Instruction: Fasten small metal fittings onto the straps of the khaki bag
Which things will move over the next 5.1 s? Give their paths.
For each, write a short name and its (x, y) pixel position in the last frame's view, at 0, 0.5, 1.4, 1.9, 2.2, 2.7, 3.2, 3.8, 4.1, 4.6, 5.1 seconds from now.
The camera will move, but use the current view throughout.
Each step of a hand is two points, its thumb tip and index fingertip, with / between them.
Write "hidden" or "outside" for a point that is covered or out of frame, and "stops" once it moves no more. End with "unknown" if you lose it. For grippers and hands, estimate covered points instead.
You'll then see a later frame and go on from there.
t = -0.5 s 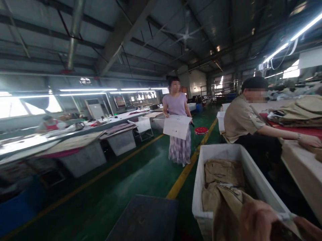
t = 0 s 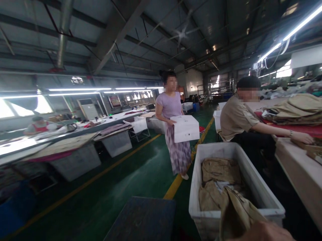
khaki bag with white-wrapped strap: (252, 237) outside outside outside outside outside (283, 226) outside outside outside outside

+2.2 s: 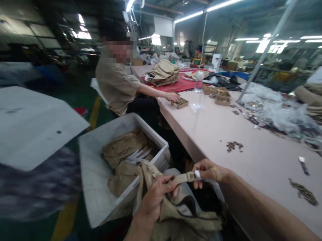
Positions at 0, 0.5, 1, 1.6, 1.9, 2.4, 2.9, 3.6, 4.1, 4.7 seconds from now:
khaki bag with white-wrapped strap: (179, 211) (183, 199) (163, 189) (171, 227) (181, 227) (182, 229) (185, 229) (186, 224) (183, 227) (183, 201)
small metal fitting: hidden hidden hidden hidden (199, 165) (185, 183) (188, 184) (188, 184) hidden hidden
left hand: (180, 180)/(180, 191) (182, 176)/(182, 185) (176, 184)/(179, 185) (178, 194)/(181, 197) (180, 191)/(182, 191) (184, 194)/(185, 190) (188, 198)/(189, 191) (190, 195)/(190, 189) (188, 195)/(188, 193) (188, 196)/(185, 195)
right hand: (200, 175)/(198, 180) (231, 147)/(229, 146) (218, 141)/(222, 143) (228, 148)/(227, 150) (205, 166)/(202, 165) (192, 186)/(189, 188) (193, 186)/(195, 191) (193, 185)/(195, 183) (195, 190)/(190, 189) (198, 195)/(196, 197)

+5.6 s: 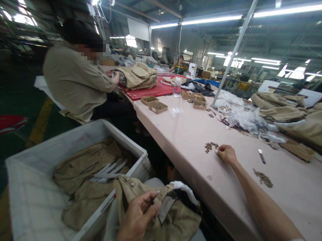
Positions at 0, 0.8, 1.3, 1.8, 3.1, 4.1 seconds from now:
khaki bag with white-wrapped strap: (164, 214) (163, 233) outside outside outside (166, 240)
small metal fitting: hidden hidden (213, 161) (173, 205) (175, 213) hidden
right hand: (216, 149)/(219, 152) (214, 154)/(220, 156) (215, 165)/(215, 165) (182, 206)/(178, 209) (188, 208)/(182, 212) (191, 206)/(184, 198)

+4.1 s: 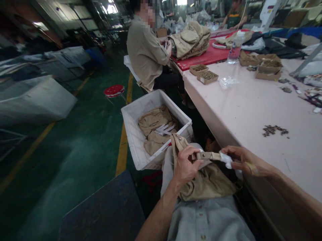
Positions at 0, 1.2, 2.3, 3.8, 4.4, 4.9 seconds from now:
khaki bag with white-wrapped strap: (204, 177) (199, 174) (201, 187) (218, 174) (218, 164) (217, 165)
left hand: (204, 161)/(203, 154) (132, 168)/(133, 154) (184, 171)/(195, 161) (219, 163)/(219, 162) (209, 159)/(208, 161) (202, 165)/(198, 157)
right hand: (230, 167)/(223, 159) (236, 140)/(232, 135) (212, 158)/(205, 146) (257, 134)/(253, 134) (273, 128)/(274, 129) (273, 135)/(271, 136)

